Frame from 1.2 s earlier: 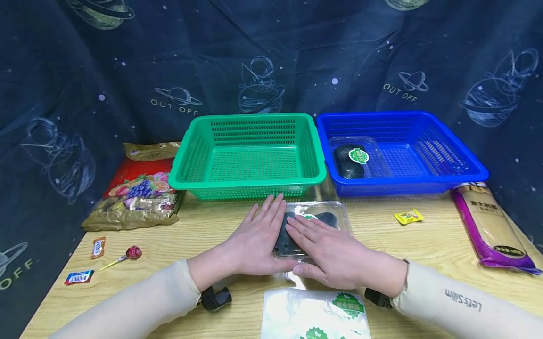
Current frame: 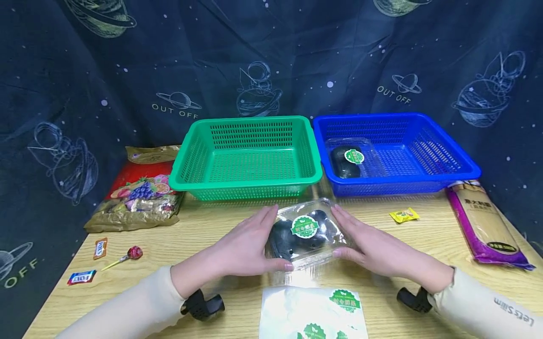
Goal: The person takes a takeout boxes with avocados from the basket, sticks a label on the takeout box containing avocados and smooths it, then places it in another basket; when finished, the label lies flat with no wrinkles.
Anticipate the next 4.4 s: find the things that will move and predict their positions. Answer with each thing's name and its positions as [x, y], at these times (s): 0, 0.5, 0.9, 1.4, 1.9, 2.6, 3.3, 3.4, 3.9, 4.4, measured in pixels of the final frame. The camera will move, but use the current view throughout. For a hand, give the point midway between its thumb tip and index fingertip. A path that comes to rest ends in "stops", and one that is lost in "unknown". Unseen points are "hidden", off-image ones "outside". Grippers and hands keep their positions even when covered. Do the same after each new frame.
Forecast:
clear plastic takeout box of avocados with green label: [307, 234] [308, 236] [313, 239] [316, 236] [313, 234] [330, 233] [366, 229] [387, 222] [432, 136] [416, 147]
left hand: [278, 231] [283, 232] [289, 238] [291, 238] [286, 238] [305, 193] [324, 169] [323, 168] unknown
right hand: [323, 226] [322, 221] [311, 225] [324, 211] [323, 219] [338, 219] [378, 210] [399, 199] [442, 118] [411, 132]

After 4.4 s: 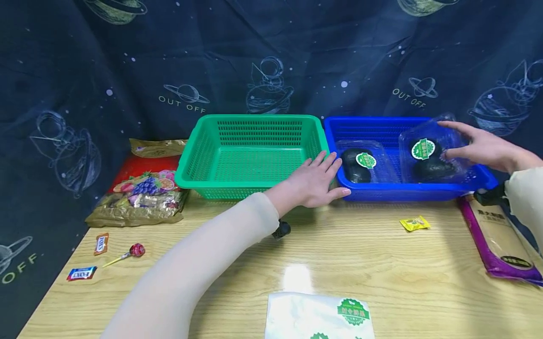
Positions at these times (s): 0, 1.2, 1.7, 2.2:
clear plastic takeout box of avocados with green label: [433, 153] [425, 163] stops
right hand: [429, 138] [430, 157] [423, 164] [418, 163]

